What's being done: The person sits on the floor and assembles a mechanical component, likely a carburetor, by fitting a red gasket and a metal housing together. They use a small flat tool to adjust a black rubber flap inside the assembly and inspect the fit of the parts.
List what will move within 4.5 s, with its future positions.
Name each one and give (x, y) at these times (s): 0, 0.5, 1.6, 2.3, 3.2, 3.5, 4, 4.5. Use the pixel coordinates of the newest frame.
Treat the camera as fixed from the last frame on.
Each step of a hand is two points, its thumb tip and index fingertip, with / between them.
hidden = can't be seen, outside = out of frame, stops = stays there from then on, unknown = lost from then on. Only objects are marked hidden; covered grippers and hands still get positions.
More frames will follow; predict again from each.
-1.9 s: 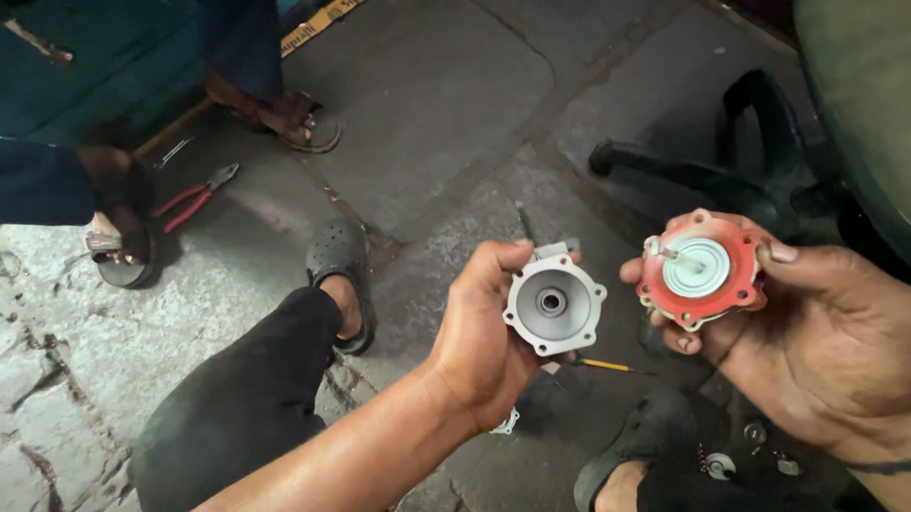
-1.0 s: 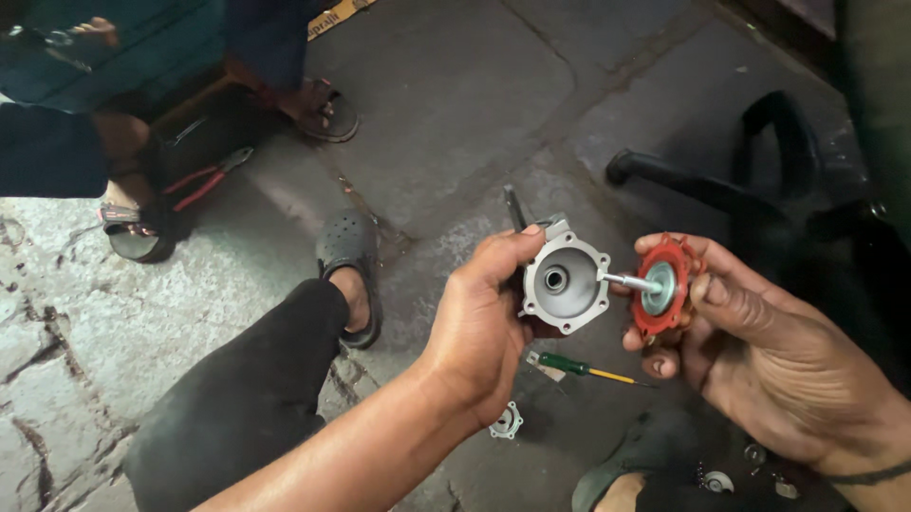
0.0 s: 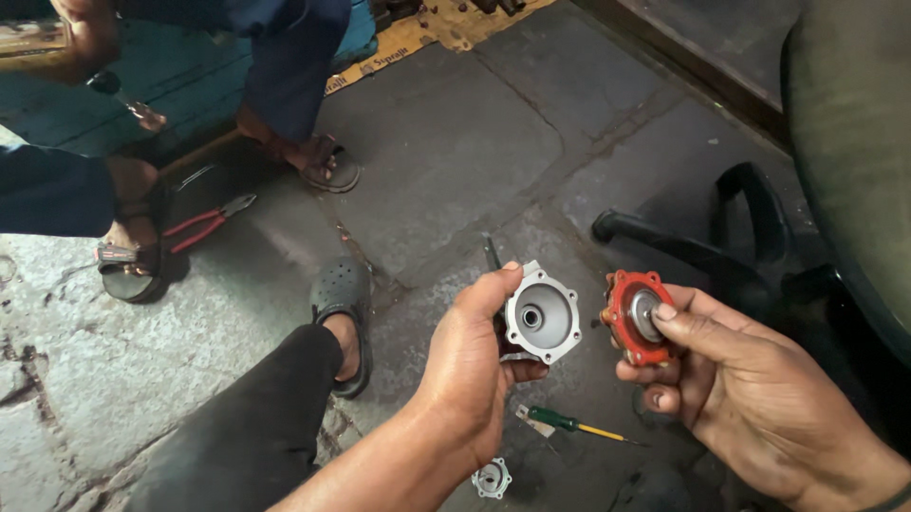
silver metal pump housing: (539, 316) (551, 318) (599, 421) (605, 422) (615, 378) (620, 377) (627, 369) (631, 389)
red diaphragm gasket with metal stem: (641, 317) (690, 316) (741, 489) (705, 453) (708, 419) (714, 413) (728, 438) (720, 440)
left hand: (511, 268)/(532, 291) (509, 272)/(533, 277) (545, 405)/(561, 373) (560, 445)/(563, 406) (580, 440)/(579, 365) (589, 447)/(580, 376) (590, 440)/(586, 373) (588, 479)/(583, 387)
right hand: (671, 308)/(636, 306) (743, 294)/(676, 285) (656, 403)/(665, 422) (627, 379)/(649, 410) (659, 346)/(657, 360) (659, 338)/(657, 353) (667, 335)/(651, 376) (670, 350)/(661, 399)

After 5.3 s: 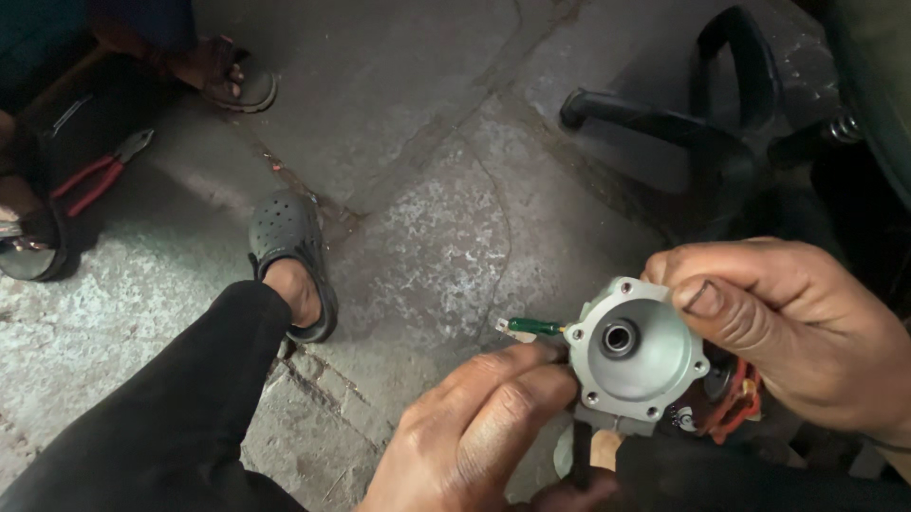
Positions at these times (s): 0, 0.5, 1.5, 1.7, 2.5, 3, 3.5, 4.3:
silver metal pump housing: (631, 351) (601, 343) (541, 311) (544, 316) (552, 319) (557, 292) (499, 291) (473, 308)
red diaphragm gasket with metal stem: (733, 401) (706, 388) (666, 364) (677, 358) (685, 337) (695, 326) (682, 273) (647, 349)
left hand: (606, 483)/(566, 386) (626, 482)/(561, 364) (522, 339)/(522, 305) (524, 338)/(528, 304) (521, 342)/(531, 308) (482, 314)/(509, 293) (463, 280)/(459, 301) (449, 299)/(474, 295)
right hand: (688, 299)/(692, 363) (632, 267)/(599, 329) (585, 379)/(573, 248) (577, 377)/(555, 252) (627, 361)/(561, 279) (649, 250)/(631, 286) (713, 248)/(650, 216) (617, 409)/(628, 271)

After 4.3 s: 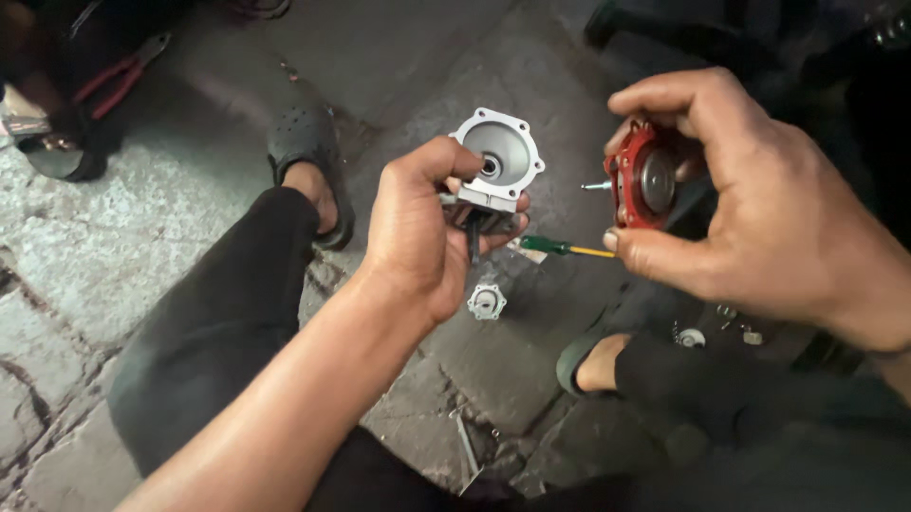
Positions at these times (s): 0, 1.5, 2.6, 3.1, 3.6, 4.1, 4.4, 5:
silver metal pump housing: (491, 165) (530, 227) (497, 216) (506, 221) (504, 227) (498, 223) stops
red diaphragm gasket with metal stem: (646, 178) (645, 205) (612, 187) (600, 205) (564, 211) (550, 200) (541, 201) (541, 198)
left hand: (471, 152)/(492, 157) (494, 179)/(522, 194) (457, 195)/(495, 190) (465, 187)/(496, 178) (464, 191)/(496, 176) (467, 194)/(483, 174) (464, 192)/(477, 174) (470, 188)/(479, 174)
right hand: (620, 241)/(629, 104) (633, 264)/(639, 167) (617, 239)/(607, 124) (603, 271)/(590, 156) (561, 273)/(553, 159) (544, 239)/(546, 168) (531, 250)/(541, 171) (529, 234)/(549, 178)

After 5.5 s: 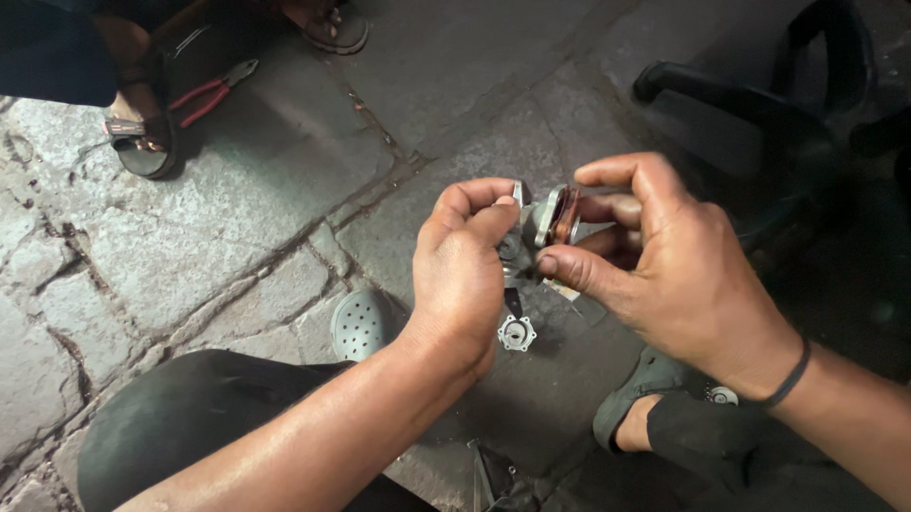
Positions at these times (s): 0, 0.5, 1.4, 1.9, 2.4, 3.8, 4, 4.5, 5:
silver metal pump housing: (527, 235) (512, 234) (515, 239) (516, 242) (526, 233) (527, 221) (526, 221) (526, 282) (522, 279)
red diaphragm gasket with metal stem: (565, 218) (554, 219) (560, 226) (558, 229) (563, 217) (568, 200) (571, 205) (568, 254) (564, 251)
left hand: (505, 204)/(514, 192) (491, 200)/(509, 193) (499, 204)/(515, 200) (503, 201)/(520, 197) (510, 208)/(516, 195) (532, 215)/(519, 182) (531, 216)/(521, 181) (499, 222)/(574, 212) (495, 216)/(575, 207)
right hand: (553, 261)/(587, 185) (552, 278)/(576, 186) (553, 278)/(549, 174) (543, 285)/(549, 174) (544, 262)/(573, 191) (553, 255)/(567, 153) (554, 256)/(569, 153) (610, 206)/(583, 195) (633, 215)/(592, 197)

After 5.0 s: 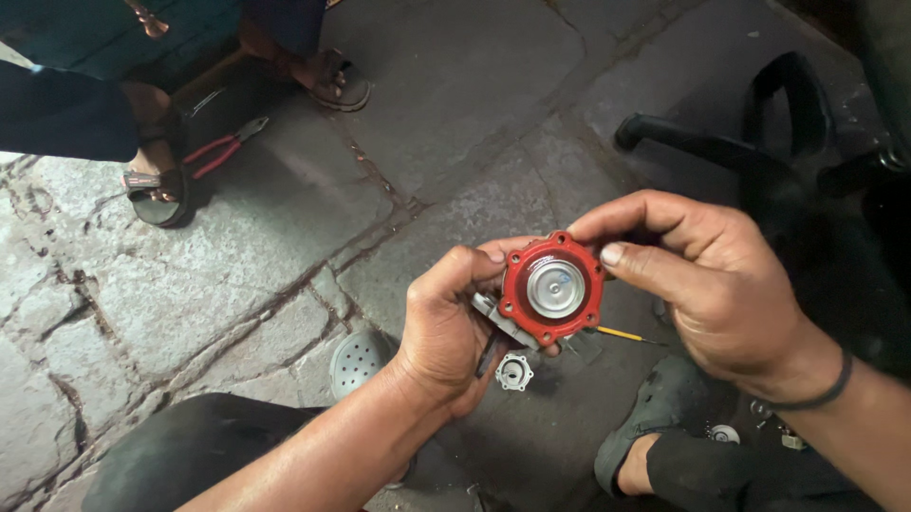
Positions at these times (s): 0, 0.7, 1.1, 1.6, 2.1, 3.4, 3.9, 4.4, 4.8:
silver metal pump housing: (515, 314) (507, 313) (510, 314) (509, 299) (504, 301) (517, 318) (526, 288) (530, 290) (537, 321)
left hand: (489, 256)/(563, 247) (476, 250)/(558, 249) (479, 250)/(551, 245) (486, 254)/(542, 231) (485, 237)/(547, 235) (517, 277)/(546, 243) (538, 285)/(558, 245) (539, 284)/(562, 246) (547, 275)/(559, 246)
right hand: (615, 254)/(578, 238) (612, 272)/(583, 240) (618, 267)/(593, 243) (547, 331)/(570, 219) (530, 334)/(558, 224) (583, 281)/(569, 257) (566, 287)/(562, 267) (569, 291)/(566, 270) (574, 271)/(564, 260)

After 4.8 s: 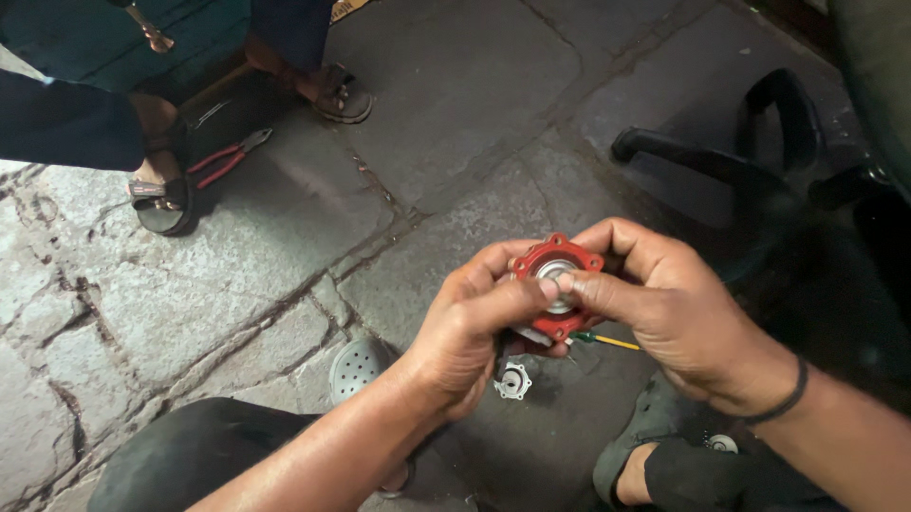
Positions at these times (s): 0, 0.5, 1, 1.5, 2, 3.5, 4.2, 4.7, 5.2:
silver metal pump housing: (534, 327) (529, 318) (528, 316) (533, 313) (530, 318) (523, 281) (510, 282) stops
red diaphragm gasket with metal stem: (557, 286) (549, 273) (548, 272) (547, 269) (547, 277) (562, 278) stops
right hand: (569, 278)/(559, 268) (558, 269)/(553, 259) (556, 267)/(550, 255) (569, 254)/(558, 257) (562, 260)/(539, 261) (589, 266)/(555, 246) (579, 275)/(559, 246) (572, 274)/(557, 250) (572, 272)/(556, 250)

